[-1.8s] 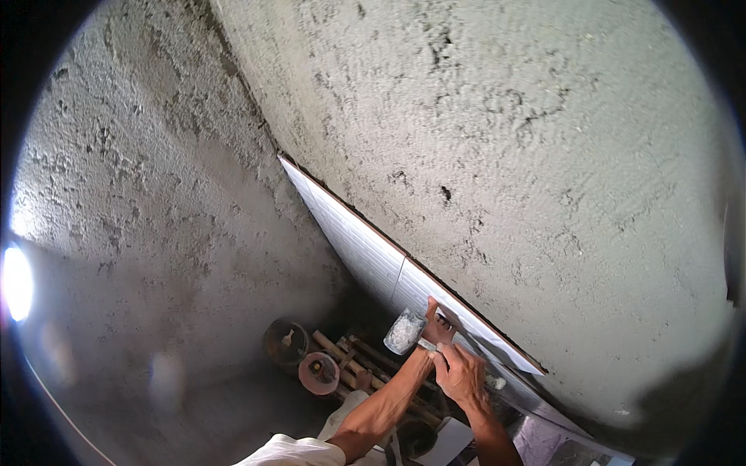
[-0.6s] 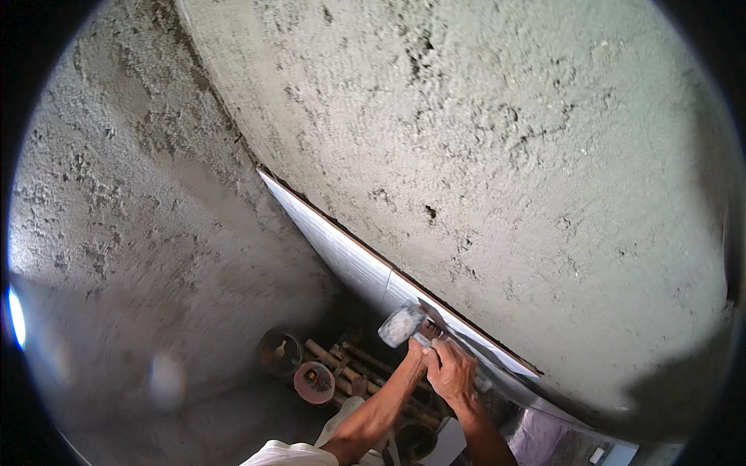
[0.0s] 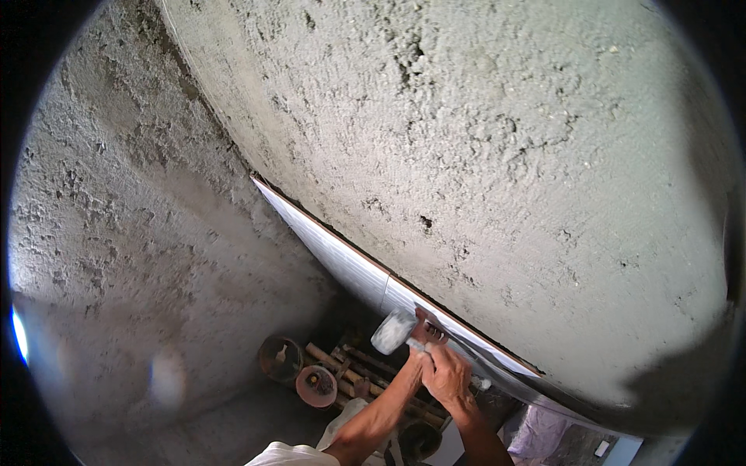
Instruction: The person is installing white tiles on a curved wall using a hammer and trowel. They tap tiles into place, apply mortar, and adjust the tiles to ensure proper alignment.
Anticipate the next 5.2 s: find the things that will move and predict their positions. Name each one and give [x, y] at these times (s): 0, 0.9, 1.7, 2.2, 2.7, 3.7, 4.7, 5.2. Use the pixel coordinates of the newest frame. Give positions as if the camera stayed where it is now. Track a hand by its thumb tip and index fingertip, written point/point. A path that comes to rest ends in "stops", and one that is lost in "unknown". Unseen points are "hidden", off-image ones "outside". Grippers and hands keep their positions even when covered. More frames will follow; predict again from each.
mortar-stained rubber mallet: [409, 341] [404, 333] [402, 334] [403, 334] [389, 327] [397, 320] [462, 372] [459, 372]
left hand: [416, 318]/[432, 324] [421, 312]/[436, 314] [423, 323]/[438, 337] [417, 325]/[433, 330] [406, 332]/[419, 326] [410, 327]/[429, 320] [409, 302]/[423, 314] [405, 298]/[423, 312]
right hand: [424, 354]/[430, 347] [418, 349]/[425, 343] [421, 352]/[428, 342] [417, 352]/[425, 343] [401, 339]/[405, 335] [413, 338]/[419, 331] [469, 387]/[475, 387] [469, 386]/[472, 385]

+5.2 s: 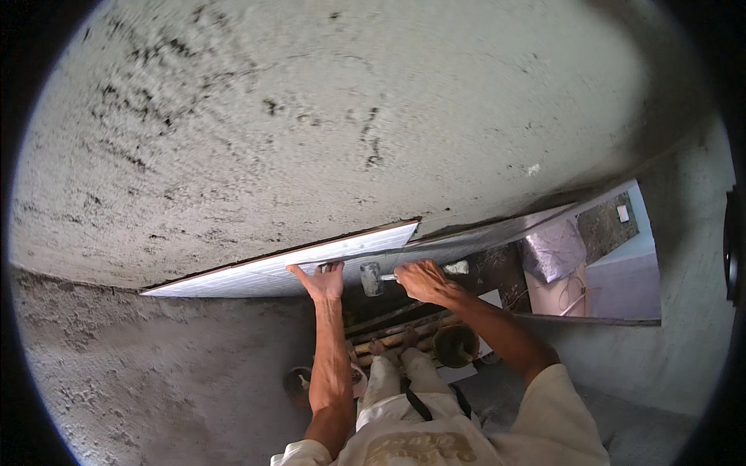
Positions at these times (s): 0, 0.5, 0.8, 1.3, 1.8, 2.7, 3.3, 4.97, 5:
mortar-stained rubber mallet: [385, 277] [401, 277] [401, 266] [403, 276] [391, 280] [353, 277] [343, 280] [310, 284] [312, 287]
left hand: [285, 269]/[323, 262] [281, 269]/[328, 255] [280, 268]/[325, 253] [283, 264]/[314, 259] [279, 270]/[307, 270] [285, 265]/[262, 271] [276, 277]/[260, 275] [261, 265]/[261, 279] [261, 264]/[262, 278]
right hand: [405, 280]/[407, 277] [421, 275]/[421, 273] [424, 271]/[422, 268] [425, 276]/[427, 270] [414, 281]/[416, 276] [375, 280]/[375, 272] [361, 284]/[359, 274] [328, 292]/[324, 282] [328, 292]/[325, 282]

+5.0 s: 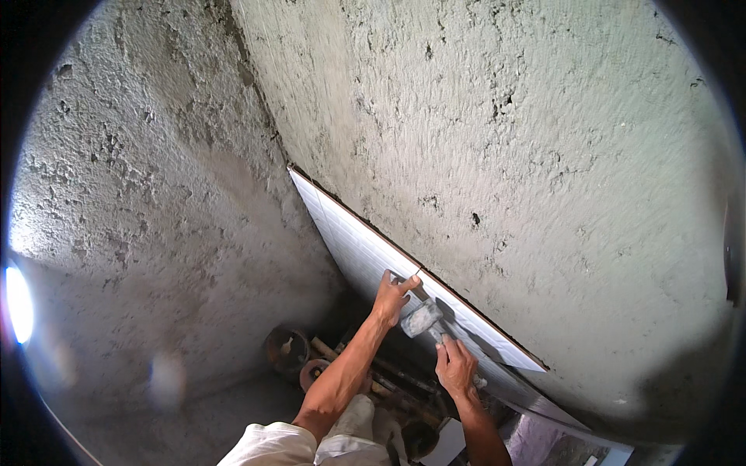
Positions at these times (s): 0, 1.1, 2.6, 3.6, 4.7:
mortar-stained rubber mallet: [432, 330] [459, 346] [467, 347] [451, 394] [434, 432]
left hand: [418, 274]/[389, 273] [461, 293]/[434, 291] [453, 290]/[424, 286] [429, 292]/[413, 295] [534, 371]/[539, 336]
right hand: [440, 346]/[445, 337] [472, 359]/[474, 352] [474, 362]/[479, 357] [450, 408]/[453, 405] [432, 437]/[430, 440]

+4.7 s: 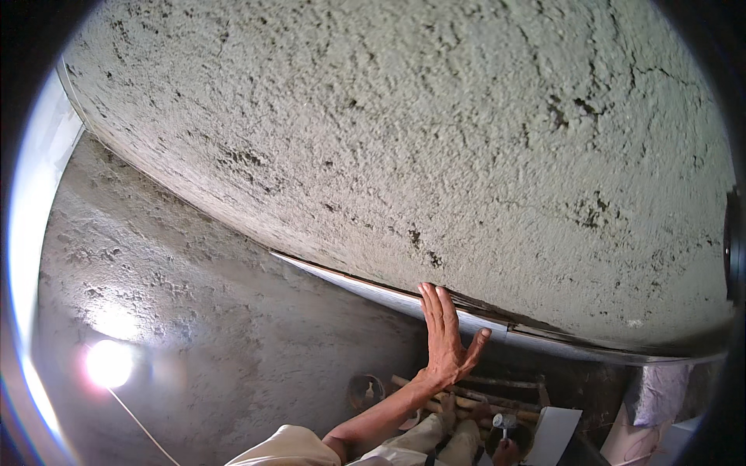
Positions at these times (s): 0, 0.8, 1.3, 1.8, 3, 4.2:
mortar-stained rubber mallet: [505, 430] [498, 401] [555, 402] [566, 329] [516, 310] [509, 308]
left hand: [489, 328]/[441, 289] [478, 330]/[437, 290] [373, 312]/[357, 305] [450, 288]/[380, 263] [365, 293]/[363, 293] [370, 288]/[365, 288]
right hand: [501, 435]/[504, 440] [498, 409]/[505, 407] [523, 408]/[528, 389] [593, 373]/[566, 338] [626, 369]/[598, 333] [594, 363]/[597, 334]

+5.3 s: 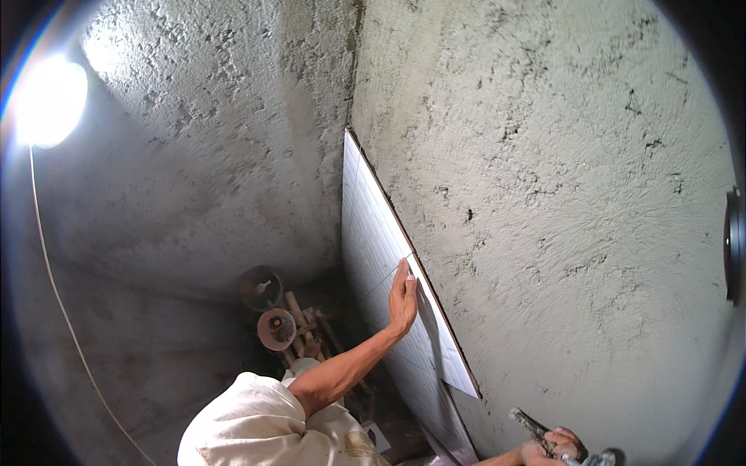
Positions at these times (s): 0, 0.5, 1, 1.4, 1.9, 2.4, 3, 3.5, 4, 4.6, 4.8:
mortar-stained rubber mallet: [568, 458] [424, 351] [404, 310] [404, 308] [404, 308] [400, 305] [404, 307] [407, 310] [400, 327] [400, 324] [395, 338]
left hand: [415, 277]/[406, 261] [414, 256]/[395, 258] [418, 260]/[396, 257] [417, 262]/[393, 253] [418, 261]/[394, 254] [417, 261]/[386, 251] [416, 261]/[387, 250] [418, 262]/[391, 251] [415, 270]/[396, 268] [425, 288]/[409, 285] [430, 293]/[412, 291]
right hand: outside/[560, 448] [423, 368]/[428, 370] [403, 327]/[410, 324] [401, 324]/[408, 320] [401, 323]/[409, 318] [399, 322]/[406, 316] [402, 323]/[409, 318] [406, 325]/[414, 320] [402, 339]/[409, 339] [408, 343]/[411, 345] [405, 353]/[411, 353]

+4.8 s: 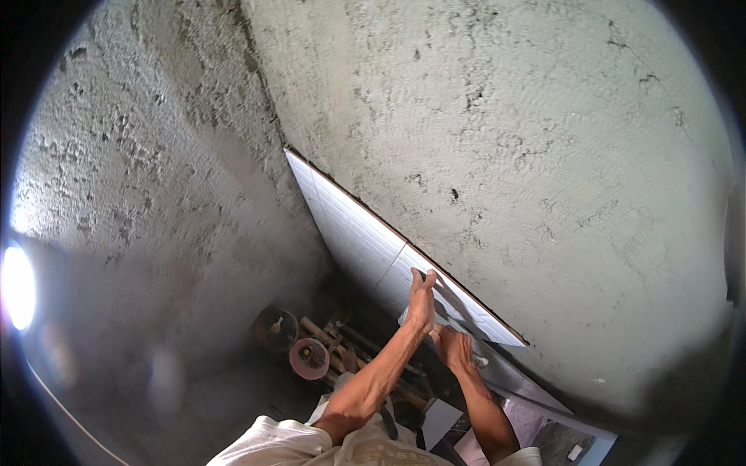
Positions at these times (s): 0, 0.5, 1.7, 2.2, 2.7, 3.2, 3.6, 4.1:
mortar-stained rubber mallet: [420, 323] [438, 321] [443, 338] [445, 345] [446, 348] [448, 349] [456, 345] [457, 349]
left hand: [435, 271]/[415, 273] [429, 270]/[405, 268] [409, 266]/[410, 272] [407, 267]/[410, 274] [417, 276]/[424, 291] [417, 276]/[427, 289] stops
right hand: [435, 333]/[440, 329] [447, 335]/[450, 333] [451, 352]/[454, 348] [455, 356]/[459, 354] [453, 360]/[456, 359] [456, 359]/[460, 359] [462, 358]/[465, 356] [468, 362]/[470, 359]

